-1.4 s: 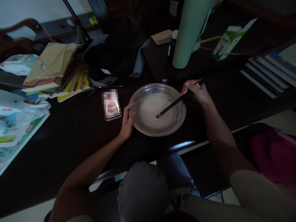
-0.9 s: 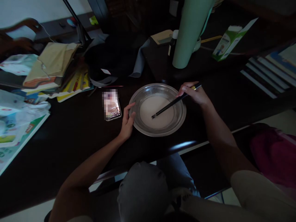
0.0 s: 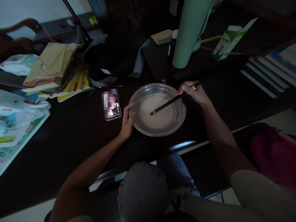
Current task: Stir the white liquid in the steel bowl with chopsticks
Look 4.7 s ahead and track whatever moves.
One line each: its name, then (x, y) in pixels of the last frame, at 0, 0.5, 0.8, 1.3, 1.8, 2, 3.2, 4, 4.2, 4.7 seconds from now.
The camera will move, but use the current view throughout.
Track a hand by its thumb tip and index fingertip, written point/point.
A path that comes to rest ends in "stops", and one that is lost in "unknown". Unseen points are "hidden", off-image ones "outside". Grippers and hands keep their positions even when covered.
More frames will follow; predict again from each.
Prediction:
right hand: (182, 86)/(179, 94) (186, 81)/(183, 91) (182, 85)/(180, 94) (184, 83)/(181, 93) (185, 82)/(182, 93) (182, 86)/(180, 95) (181, 86)/(180, 95) (182, 85)/(180, 94) (187, 80)/(184, 91) (184, 83)/(182, 94)

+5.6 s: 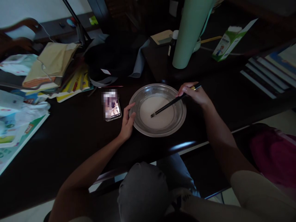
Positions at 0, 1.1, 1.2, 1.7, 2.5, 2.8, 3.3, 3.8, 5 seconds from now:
right hand: (182, 87)/(180, 95) (184, 84)/(182, 94) (182, 87)/(179, 95) (184, 83)/(181, 92) (184, 84)/(181, 93) (182, 89)/(179, 96) (183, 85)/(180, 94) (185, 82)/(183, 93) (185, 83)/(183, 94)

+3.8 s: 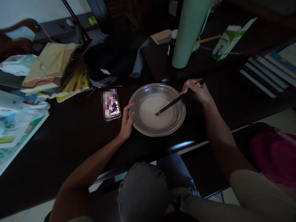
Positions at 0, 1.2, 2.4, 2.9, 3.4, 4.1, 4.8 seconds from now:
pair of black chopsticks: (180, 97) (180, 98) (180, 98) (179, 101) (176, 101) (181, 100) (180, 97)
right hand: (185, 82)/(182, 92) (184, 82)/(182, 93) (184, 82)/(183, 93) (184, 85)/(181, 95) (181, 88)/(179, 96) (184, 84)/(182, 95) (185, 82)/(183, 93)

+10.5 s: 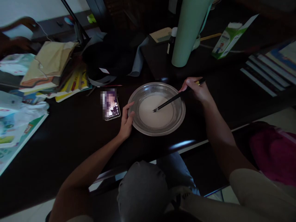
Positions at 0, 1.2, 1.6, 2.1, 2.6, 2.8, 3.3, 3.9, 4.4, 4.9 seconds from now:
right hand: (186, 80)/(182, 91) (185, 80)/(182, 91) (184, 81)/(181, 92) (183, 84)/(181, 93) (181, 86)/(179, 93) (185, 80)/(183, 91) (183, 84)/(181, 93) (182, 84)/(180, 92) (185, 81)/(183, 92) (182, 84)/(180, 94)

